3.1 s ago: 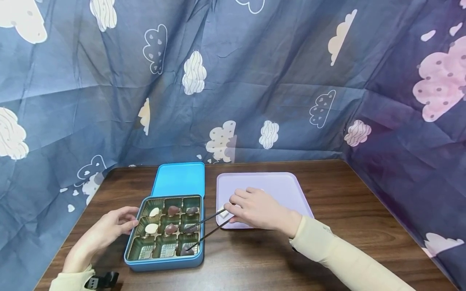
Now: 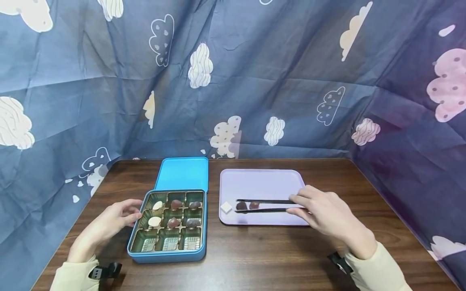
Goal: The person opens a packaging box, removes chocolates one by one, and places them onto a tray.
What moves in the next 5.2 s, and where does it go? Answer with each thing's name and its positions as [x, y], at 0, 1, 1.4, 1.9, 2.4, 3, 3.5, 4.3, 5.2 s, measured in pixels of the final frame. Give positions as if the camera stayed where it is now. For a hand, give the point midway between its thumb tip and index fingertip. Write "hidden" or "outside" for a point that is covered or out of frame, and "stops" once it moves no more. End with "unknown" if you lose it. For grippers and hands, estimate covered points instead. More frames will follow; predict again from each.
metal tongs: [277, 206] [321, 209] [321, 211] [320, 211] [320, 210] [314, 204] [302, 203] [254, 211] [185, 207]
dark teardrop chocolate: [242, 207] [289, 205] [288, 207] stops
right hand: [296, 206] [341, 214] [341, 215] [339, 215] [339, 213] [335, 207] [323, 205] [268, 210] [208, 203]

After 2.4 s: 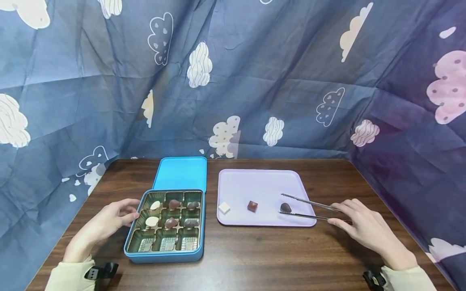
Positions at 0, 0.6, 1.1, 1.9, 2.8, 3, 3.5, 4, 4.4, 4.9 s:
metal tongs: [318, 211] [312, 205] [301, 204] [252, 211] [183, 208] [177, 210] [169, 209] [156, 218] [156, 219] [150, 225]
right hand: [338, 214] [334, 208] [322, 206] [266, 211] [206, 203] [197, 204] [188, 205] [173, 215] [173, 216] [165, 213]

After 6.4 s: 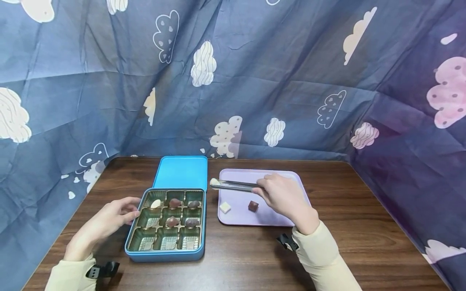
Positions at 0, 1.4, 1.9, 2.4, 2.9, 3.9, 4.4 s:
metal tongs: [244, 187] [254, 189] [254, 190] [251, 183] [240, 183] [200, 204] [194, 206]
white oval chocolate: [215, 183] [226, 187] stops
right hand: [266, 193] [271, 194] [270, 192] [268, 184] [261, 184] [223, 200] [214, 203]

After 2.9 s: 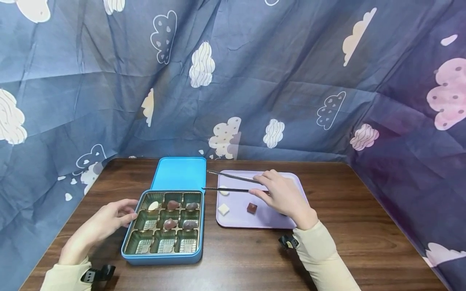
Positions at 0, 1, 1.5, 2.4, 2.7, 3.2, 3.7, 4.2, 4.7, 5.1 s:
metal tongs: [239, 184] [198, 206] [191, 208] [170, 222] [171, 219] [196, 192] [249, 176] [280, 188] [286, 191] [284, 195]
brown milk chocolate: [170, 224] [170, 224] [170, 224] [169, 225] [167, 224] [173, 205] [221, 181] [251, 185] [256, 186] [255, 190]
right hand: [259, 186] [221, 202] [212, 205] [185, 212] [189, 208] [224, 184] [270, 178] [303, 192] [306, 196] [303, 200]

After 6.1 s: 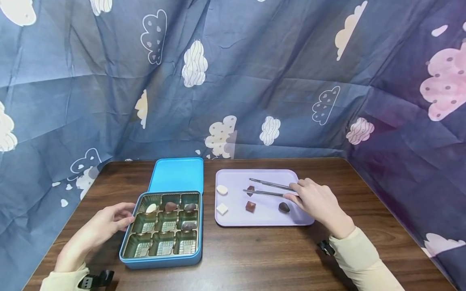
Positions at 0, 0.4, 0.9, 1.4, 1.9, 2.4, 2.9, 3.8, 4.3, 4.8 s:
metal tongs: [278, 190] [273, 189] [259, 188] [231, 200] [213, 203] [201, 209] [197, 214] [208, 190] [264, 177] [304, 183]
dark round chocolate: [189, 226] [189, 226] [189, 226] [189, 226] [189, 226] [189, 226] [187, 225] [183, 206] [232, 185] [271, 183]
right hand: [296, 194] [293, 191] [279, 189] [255, 200] [232, 200] [221, 200] [214, 202] [231, 186] [289, 175] [328, 183]

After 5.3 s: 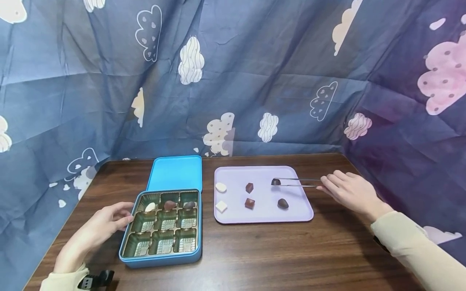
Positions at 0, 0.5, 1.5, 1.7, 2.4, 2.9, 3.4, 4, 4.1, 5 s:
metal tongs: [307, 183] [313, 188] [298, 185] [274, 186] [188, 192] [167, 191] [157, 198] [157, 200] [158, 196] [207, 170]
white oval chocolate: [150, 207] [150, 207] [150, 207] [150, 207] [150, 207] [150, 207] [148, 206] [147, 207] [151, 203] [183, 171]
right hand: [329, 182] [333, 188] [322, 184] [298, 185] [218, 187] [188, 188] [173, 189] [175, 192] [177, 187] [227, 172]

